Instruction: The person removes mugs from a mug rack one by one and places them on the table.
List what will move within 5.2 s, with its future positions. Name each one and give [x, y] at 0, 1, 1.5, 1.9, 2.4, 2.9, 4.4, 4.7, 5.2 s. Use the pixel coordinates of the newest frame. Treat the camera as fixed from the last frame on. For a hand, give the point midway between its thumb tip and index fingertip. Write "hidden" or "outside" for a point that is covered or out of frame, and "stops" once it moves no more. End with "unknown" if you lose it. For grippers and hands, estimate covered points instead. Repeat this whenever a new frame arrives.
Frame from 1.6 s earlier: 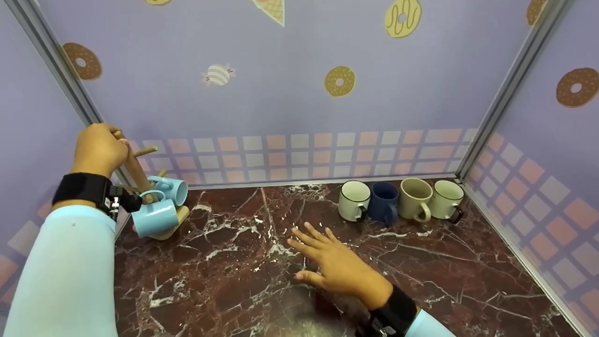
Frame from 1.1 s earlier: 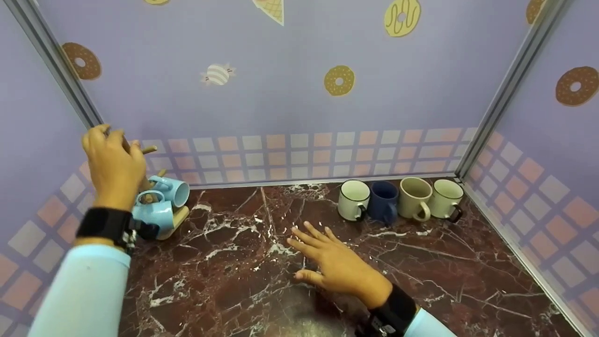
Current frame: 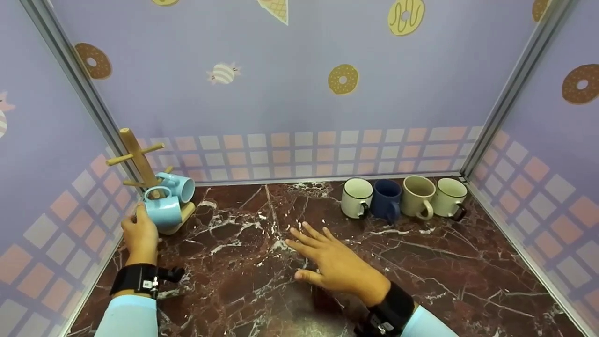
light blue mug: [164, 212] [164, 211] [160, 213] [177, 202] [236, 196] [262, 211] [291, 221] [304, 206] [317, 196]
left hand: [134, 205] [143, 204] [142, 202] [161, 188] [230, 180] [263, 197] [289, 211] [282, 208] [296, 223]
right hand: [286, 253] [286, 253] [287, 252] [288, 250] [291, 245] [301, 227] [307, 232] [314, 219] [322, 209]

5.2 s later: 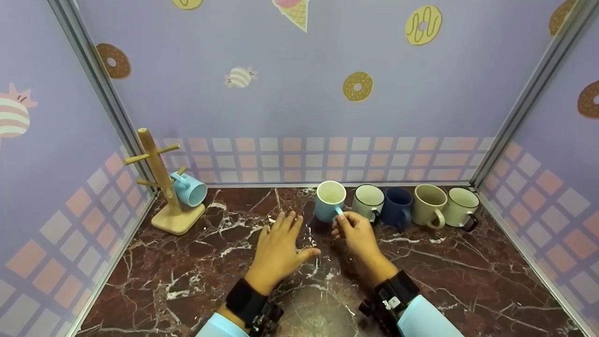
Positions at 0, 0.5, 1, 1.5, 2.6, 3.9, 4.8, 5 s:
left hand: [307, 228] [313, 236] [314, 239] [314, 244] [276, 218] [218, 179] [145, 126] [145, 128]
right hand: [333, 214] [337, 217] [339, 218] [339, 219] [312, 238] [301, 251] [301, 253] [299, 256]

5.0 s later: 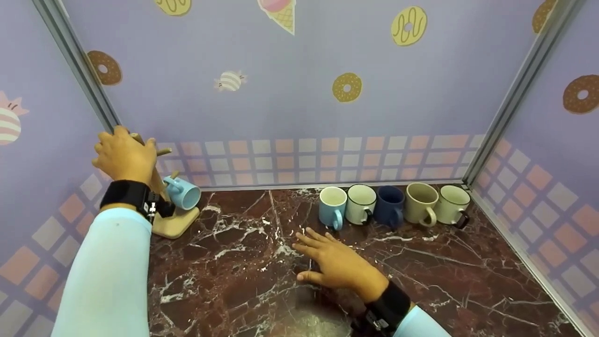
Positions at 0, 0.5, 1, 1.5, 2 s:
light blue mug: [183, 193] [184, 193] [182, 199] [177, 207] [166, 212]

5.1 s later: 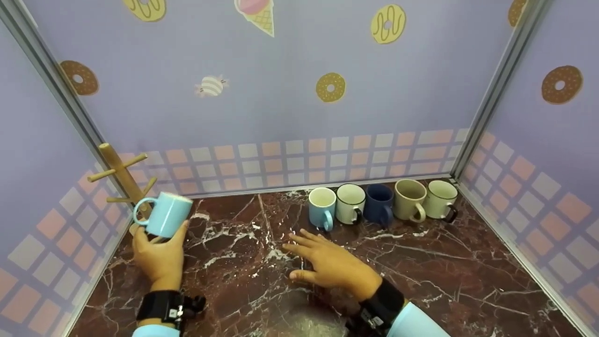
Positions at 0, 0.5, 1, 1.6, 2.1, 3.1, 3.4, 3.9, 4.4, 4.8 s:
light blue mug: [168, 214] [237, 192] [264, 197] [270, 214] [279, 231] [286, 221] [292, 208] [289, 206] [293, 207] [294, 209]
left hand: [168, 219] [232, 196] [260, 197] [262, 209] [274, 226] [268, 216] [269, 219] [275, 225] [276, 229] [277, 231]
right hand: [282, 255] [287, 243] [291, 232] [300, 216] [297, 225] [302, 230] [304, 220] [297, 219] [292, 222] [291, 223]

